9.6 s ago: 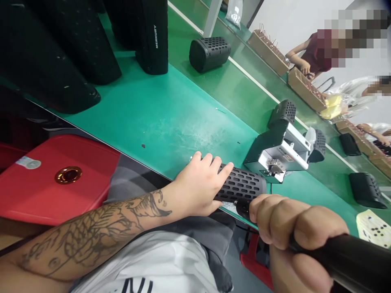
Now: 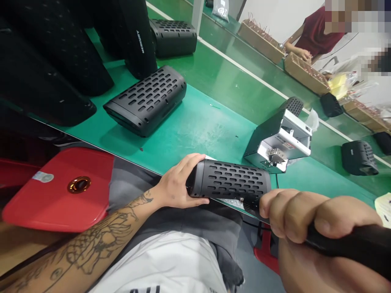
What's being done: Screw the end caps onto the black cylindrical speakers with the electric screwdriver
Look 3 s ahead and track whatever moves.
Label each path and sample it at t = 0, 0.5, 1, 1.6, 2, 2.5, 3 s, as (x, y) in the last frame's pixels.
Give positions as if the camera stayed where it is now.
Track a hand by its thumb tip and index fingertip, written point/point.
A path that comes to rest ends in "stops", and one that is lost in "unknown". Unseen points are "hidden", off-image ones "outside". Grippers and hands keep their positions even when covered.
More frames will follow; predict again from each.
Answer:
black electric screwdriver: (330, 232) (351, 188) (363, 163) (362, 161) (362, 161) (359, 161) (358, 162)
left hand: (208, 202)/(206, 156) (208, 204)/(206, 157) (210, 204)/(204, 159) (188, 190)/(191, 159) (191, 187)/(193, 163) (190, 183)/(192, 166) (185, 174)/(191, 180)

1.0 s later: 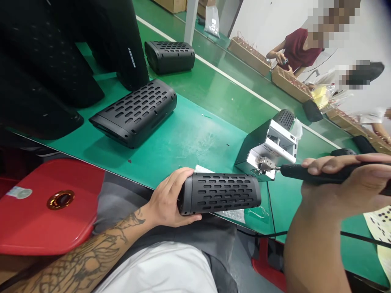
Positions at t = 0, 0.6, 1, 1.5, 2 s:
left hand: (201, 217)/(194, 171) (178, 203)/(181, 171) (180, 199)/(183, 174) (180, 195)/(182, 177) (175, 186)/(181, 191)
right hand: outside/(369, 161) (353, 161)/(334, 160) stops

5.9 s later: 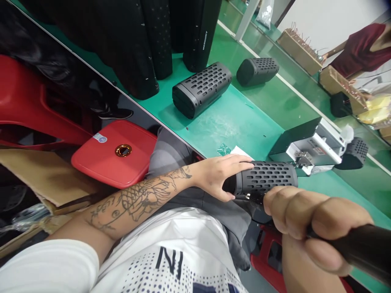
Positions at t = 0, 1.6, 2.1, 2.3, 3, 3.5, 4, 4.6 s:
black electric screwdriver: hidden hidden outside outside (384, 208) outside outside outside
black perforated speaker: (261, 179) (258, 165) (257, 164) (256, 165) (257, 164) (260, 166) stops
black perforated speaker: (258, 71) (258, 71) (258, 71) (258, 71) (258, 71) (258, 71) (258, 71) (279, 85)
left hand: (233, 193)/(257, 169) (227, 169)/(246, 136) (229, 169)/(243, 141) (227, 170)/(244, 141) (230, 171)/(245, 141) (233, 177)/(243, 143) (280, 105)/(280, 72) (265, 105)/(263, 81)

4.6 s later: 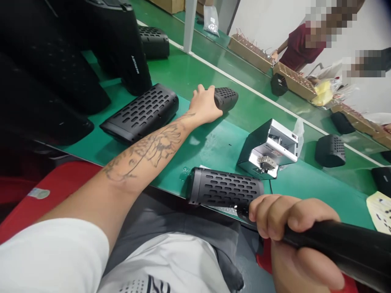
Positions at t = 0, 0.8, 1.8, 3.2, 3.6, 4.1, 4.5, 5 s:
black electric screwdriver: (339, 223) (311, 268) (304, 237) hidden hidden hidden (330, 182) (329, 157)
black perforated speaker: (226, 188) (227, 190) (229, 189) (223, 186) (242, 77) (235, 95) stops
black perforated speaker: (222, 99) (199, 122) stops
black perforated speaker: (153, 42) (153, 42) (153, 42) (153, 42) (153, 42) (153, 42) (181, 76) (248, 157)
left hand: (221, 116)/(213, 94) (201, 207)/(213, 171) (209, 213)/(210, 167) (200, 209)/(194, 163) (243, 79)/(229, 66) (200, 60)/(194, 52) unknown

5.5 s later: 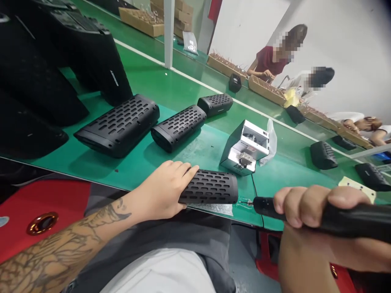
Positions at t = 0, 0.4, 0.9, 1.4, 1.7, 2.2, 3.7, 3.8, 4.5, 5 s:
black electric screwdriver: (327, 216) (295, 208) (270, 208) (280, 211) (295, 148) (293, 175) (277, 175) (291, 149) (255, 171) (192, 212)
black perforated speaker: (205, 187) (206, 187) (207, 187) (208, 188) (213, 188) (207, 186) (207, 187) (207, 187) (205, 189) (197, 188)
left hand: (182, 200)/(199, 171) (183, 200)/(198, 171) (184, 199)/(198, 172) (183, 198)/(197, 171) (193, 200)/(204, 171) (184, 207)/(186, 163) (187, 207)/(188, 167) (188, 207)/(188, 169) (190, 209)/(189, 168) (193, 212)/(189, 166)
right hand: outside/(330, 199) (317, 232)/(282, 203) (258, 224)/(264, 209) (266, 153)/(266, 153) (283, 135)/(280, 142) (329, 182)/(312, 169) (292, 172)/(286, 168) (291, 137)/(283, 144) unknown

